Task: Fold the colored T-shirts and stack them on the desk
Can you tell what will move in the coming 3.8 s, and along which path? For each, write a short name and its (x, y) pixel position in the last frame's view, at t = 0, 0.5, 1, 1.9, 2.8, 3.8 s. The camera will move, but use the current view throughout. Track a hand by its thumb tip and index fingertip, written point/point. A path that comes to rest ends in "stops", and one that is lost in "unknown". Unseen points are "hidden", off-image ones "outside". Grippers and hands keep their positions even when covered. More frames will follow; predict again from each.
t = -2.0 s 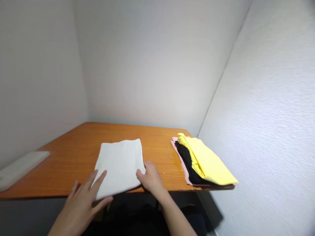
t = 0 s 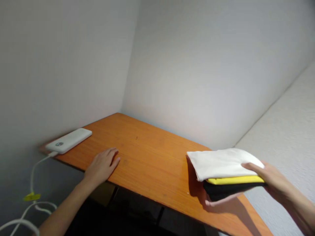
white T-shirt: (224, 163) (142, 91) (100, 114) stops
yellow T-shirt: (235, 180) (145, 101) (109, 107) stops
black T-shirt with white logo: (226, 193) (146, 111) (120, 113) stops
pink T-shirt: (221, 203) (163, 115) (129, 118) (168, 146) (179, 186) (195, 202)
left hand: (119, 158)/(118, 152) (117, 159)/(117, 154) (117, 160)/(117, 154) (116, 159)/(117, 153) (145, 169)/(141, 165) (166, 230)/(165, 228)
right hand: (240, 164)/(238, 164) (151, 90)/(153, 87) (128, 111)/(130, 111) (182, 134)/(179, 138) (198, 202)/(187, 192) (168, 234)/outside

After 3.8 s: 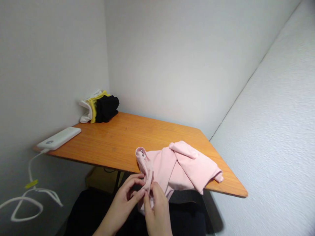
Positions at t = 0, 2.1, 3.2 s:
pink T-shirt: (175, 169) (154, 159) (154, 153)
right hand: (146, 191)/(144, 195) (203, 126)/(207, 114) (179, 137)/(183, 134)

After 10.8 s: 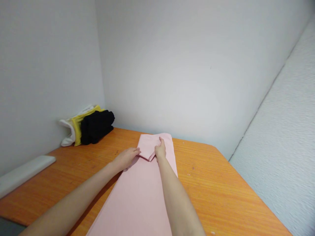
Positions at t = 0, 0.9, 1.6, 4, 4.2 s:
pink T-shirt: (145, 190) (143, 197) (144, 212) (151, 173) (154, 173)
left hand: (135, 156)/(142, 154) (145, 168)/(143, 155) (142, 173)/(143, 159) (129, 188)/(131, 174) (136, 202)/(134, 180)
right hand: (151, 147)/(154, 142) (149, 146)/(154, 141) (151, 184)/(159, 167) (173, 192)/(177, 184) (173, 208)/(174, 190)

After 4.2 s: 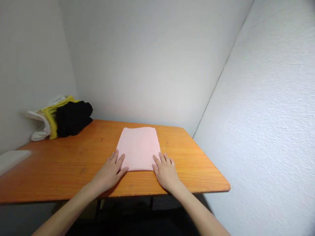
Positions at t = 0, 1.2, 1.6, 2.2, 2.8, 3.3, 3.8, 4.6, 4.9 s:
black T-shirt with white logo: (74, 118) (74, 118) (75, 113) (124, 146) (127, 164) (114, 181) (129, 196) (140, 189) (131, 210)
pink T-shirt: (139, 149) hidden (198, 164) stops
left hand: (127, 168)/(124, 156) (141, 152)/(138, 140) (81, 121)/(76, 117) (126, 154)/(123, 165) (141, 174)/(139, 177) (83, 187)/(83, 187) (101, 198)/(100, 170) (119, 215)/(131, 194) (96, 178)/(106, 172)

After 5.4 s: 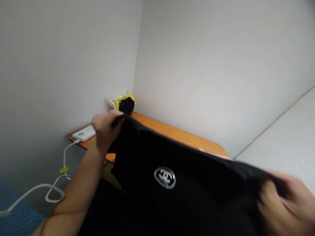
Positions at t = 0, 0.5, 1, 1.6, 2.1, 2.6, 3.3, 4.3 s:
black T-shirt with white logo: (167, 193) (154, 159) (156, 161) (156, 161) (151, 158) (153, 160) (139, 156) (153, 159)
left hand: (128, 118)/(126, 117) (150, 139)/(150, 134) (154, 134)/(154, 130) (162, 146)/(161, 138) (187, 198)/(195, 190) (186, 192)/(191, 189) (117, 158)/(114, 164) unknown

